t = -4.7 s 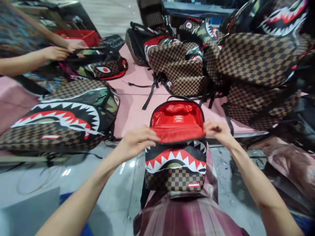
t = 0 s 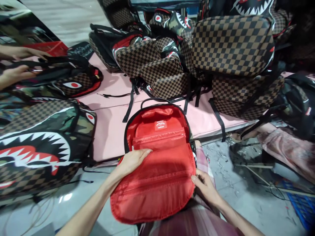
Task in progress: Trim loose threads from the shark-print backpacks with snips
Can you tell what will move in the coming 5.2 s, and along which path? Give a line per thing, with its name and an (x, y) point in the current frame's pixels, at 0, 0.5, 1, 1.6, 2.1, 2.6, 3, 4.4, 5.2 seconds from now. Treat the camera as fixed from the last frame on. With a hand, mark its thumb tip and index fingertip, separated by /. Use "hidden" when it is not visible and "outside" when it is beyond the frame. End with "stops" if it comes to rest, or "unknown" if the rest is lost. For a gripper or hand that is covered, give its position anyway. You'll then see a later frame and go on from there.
checkered shark-print backpack: (157, 161) (159, 160) (164, 155) (166, 155) (167, 156) (168, 155) (164, 164) (166, 161) (167, 164)
black thread snips: (201, 178) (202, 145) (203, 151) (203, 149) (202, 149) (202, 149) (203, 150) (198, 150) (166, 206)
left hand: (150, 151)/(152, 154) (151, 146)/(152, 150) (197, 138)/(197, 139) (198, 140)/(196, 140) (202, 139)/(200, 141) (194, 139)/(191, 139) (189, 150)/(189, 147) (137, 152)/(136, 154) unknown
right hand: (192, 177)/(189, 183) (197, 142)/(198, 145) (202, 150)/(201, 150) (202, 148)/(199, 146) (201, 147)/(199, 146) (198, 142)/(195, 140) (197, 149)/(197, 150) (191, 153)/(192, 152) (167, 207)/(157, 207)

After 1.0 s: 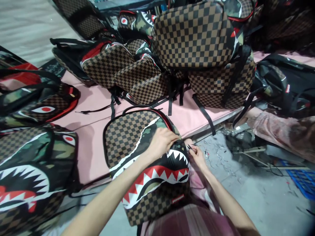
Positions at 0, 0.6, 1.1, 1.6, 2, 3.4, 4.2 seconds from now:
checkered shark-print backpack: (148, 164) (151, 163) (152, 163) (153, 163) (147, 174) (151, 170) (155, 171)
black thread snips: (191, 149) (191, 148) (190, 148) (189, 148) (186, 149) (181, 151) (157, 216)
left hand: (176, 140)/(179, 140) (185, 139)/(182, 140) (187, 138)/(187, 140) (178, 140)/(176, 140) (175, 152)/(174, 150) (120, 167)/(120, 168) unknown
right hand: (190, 149)/(191, 148) (189, 147)/(187, 145) (188, 145)/(187, 145) (183, 142)/(181, 140) (180, 150)/(181, 151) (175, 156)/(177, 154) (159, 217)/(148, 219)

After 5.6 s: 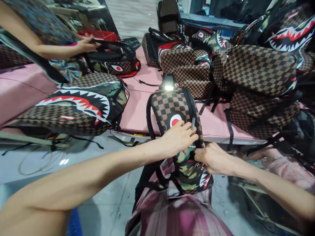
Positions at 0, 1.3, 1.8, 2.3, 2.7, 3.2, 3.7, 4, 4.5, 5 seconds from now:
checkered shark-print backpack: (178, 138) (186, 134) (177, 134) (172, 133) (171, 133) (175, 133) (181, 134) (187, 128) (192, 125) (182, 126)
black thread snips: hidden (214, 168) hidden hidden hidden hidden (214, 180) (224, 195) (235, 192) (235, 196)
left hand: (190, 149)/(192, 138) (181, 163)/(184, 165) (181, 163)/(182, 166) (178, 165)/(178, 168) (178, 163)/(176, 168) (176, 159)/(178, 164) (201, 154)/(199, 154) (202, 155)/(202, 156) (216, 178)/(216, 173) (215, 187)/(217, 185)
right hand: (203, 161)/(202, 164) (211, 168)/(204, 156) (191, 174)/(185, 169) (179, 167)/(178, 172) (172, 162)/(175, 168) (177, 160)/(178, 163) (214, 173)/(202, 169) (218, 181)/(214, 181) (229, 183)/(223, 182) (227, 185)/(221, 185)

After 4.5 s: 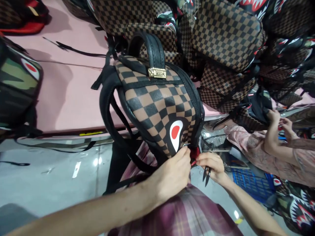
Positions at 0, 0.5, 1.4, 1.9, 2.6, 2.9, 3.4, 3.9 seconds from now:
checkered shark-print backpack: (157, 111) (144, 115) (157, 111) (159, 113) (163, 113) (163, 114) stops
black thread snips: (207, 174) (207, 174) (212, 149) (213, 152) (208, 148) stops
left hand: (189, 166)/(190, 159) (189, 173)/(191, 170) (195, 167)/(198, 158) (197, 160)/(202, 148) (199, 159)/(204, 149) stops
right hand: (202, 167)/(197, 166) (200, 166)/(195, 167) (201, 148)/(201, 146) (215, 156)/(215, 150) (213, 154)/(210, 148) (212, 151)/(210, 147) (213, 154)/(211, 149) (210, 153)/(209, 148)

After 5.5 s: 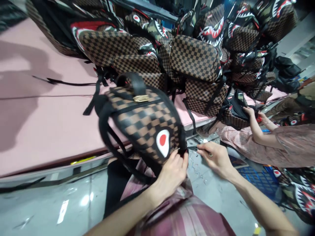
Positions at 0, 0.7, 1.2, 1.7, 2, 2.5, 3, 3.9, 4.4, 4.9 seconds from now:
checkered shark-print backpack: (145, 131) (80, 176) (144, 148) (140, 156) (138, 158) (137, 157) (138, 150) (137, 149) (136, 155) (143, 155)
black thread snips: (200, 150) hidden hidden (150, 157) (153, 153) (153, 158) (156, 194) (159, 190) (158, 154) (160, 119)
right hand: (200, 148)/(199, 146) (141, 136)/(137, 135) (182, 160)/(168, 158) (162, 149)/(144, 145) (152, 155)/(146, 151) (145, 166)/(147, 168) (146, 175)/(146, 179) (155, 170)/(147, 170) (150, 153)/(148, 154) (148, 118)/(151, 105)

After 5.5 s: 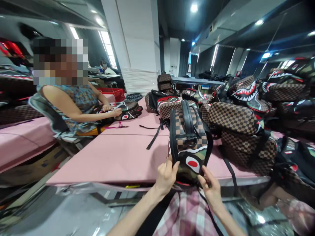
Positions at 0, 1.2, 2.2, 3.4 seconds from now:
checkered shark-print backpack: (190, 144) (192, 145) (181, 147) (178, 153)
black thread snips: hidden (218, 120) (208, 119) (188, 112)
left hand: (177, 161)/(176, 167) (181, 160)/(185, 160) (199, 140)/(193, 126) (194, 162)/(187, 138)
right hand: (202, 175)/(202, 164) (215, 118)/(216, 119) (209, 122)/(208, 124) (181, 125)/(176, 126)

